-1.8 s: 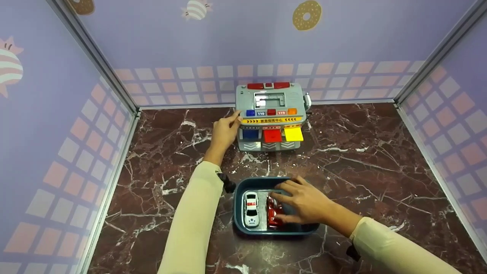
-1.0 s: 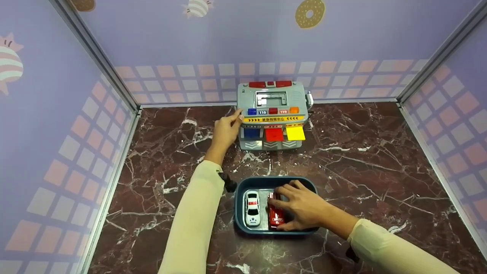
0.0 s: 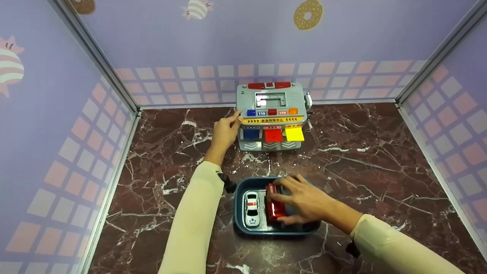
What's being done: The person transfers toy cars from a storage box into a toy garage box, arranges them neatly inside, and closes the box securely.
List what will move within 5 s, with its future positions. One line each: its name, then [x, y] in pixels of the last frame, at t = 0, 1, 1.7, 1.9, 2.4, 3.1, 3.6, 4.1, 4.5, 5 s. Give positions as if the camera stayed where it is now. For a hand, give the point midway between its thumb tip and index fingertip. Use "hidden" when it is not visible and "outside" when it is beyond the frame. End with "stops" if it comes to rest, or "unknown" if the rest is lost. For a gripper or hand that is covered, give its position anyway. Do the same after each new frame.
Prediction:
right hand: [270, 205] [270, 205] [270, 208] [270, 209] [268, 212] [267, 210] [273, 190] [289, 138] [288, 125] [286, 125]

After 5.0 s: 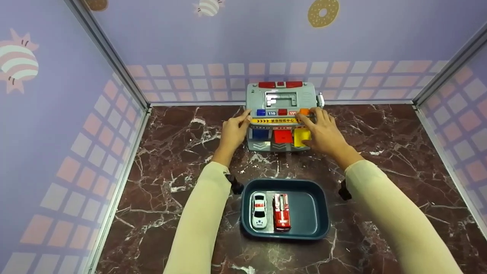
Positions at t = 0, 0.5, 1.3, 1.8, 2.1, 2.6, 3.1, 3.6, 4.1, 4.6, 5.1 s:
right hand: [296, 125] [295, 121] [295, 120] [295, 121] [293, 124] [294, 130] [294, 142] [287, 164] [279, 188] [274, 208] [273, 214]

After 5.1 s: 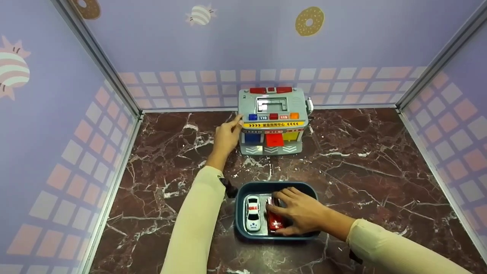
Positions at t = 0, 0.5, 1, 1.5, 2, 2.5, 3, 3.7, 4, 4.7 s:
red toy fire truck: [274, 215] [274, 213] [275, 200] [281, 180] [288, 167] [286, 163] [280, 164] [276, 162] [275, 161] [273, 159]
right hand: [267, 216] [268, 214] [270, 202] [277, 180] [284, 166] [281, 160] [275, 160] [270, 159] stops

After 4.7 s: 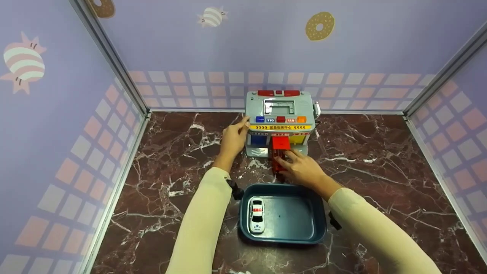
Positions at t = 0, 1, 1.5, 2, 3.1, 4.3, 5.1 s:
right hand: [274, 162] [277, 158] [277, 158] [277, 157] [276, 157] [274, 156] [276, 151]

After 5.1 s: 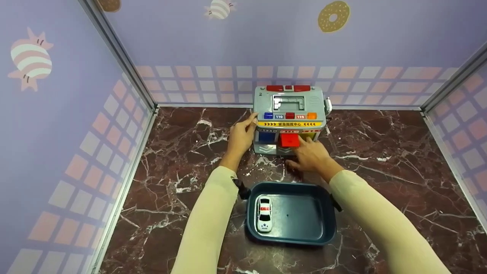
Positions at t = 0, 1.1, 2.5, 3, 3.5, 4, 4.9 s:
right hand: [285, 148] [284, 151] [288, 154] [294, 155] [288, 138] [283, 128] [282, 129]

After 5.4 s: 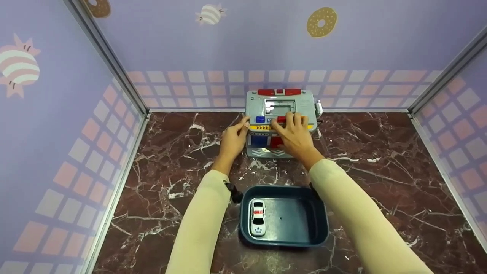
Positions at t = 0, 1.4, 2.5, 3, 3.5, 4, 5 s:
right hand: [273, 132] [274, 128] [274, 130] [275, 132] [275, 131] [263, 130] [260, 127]

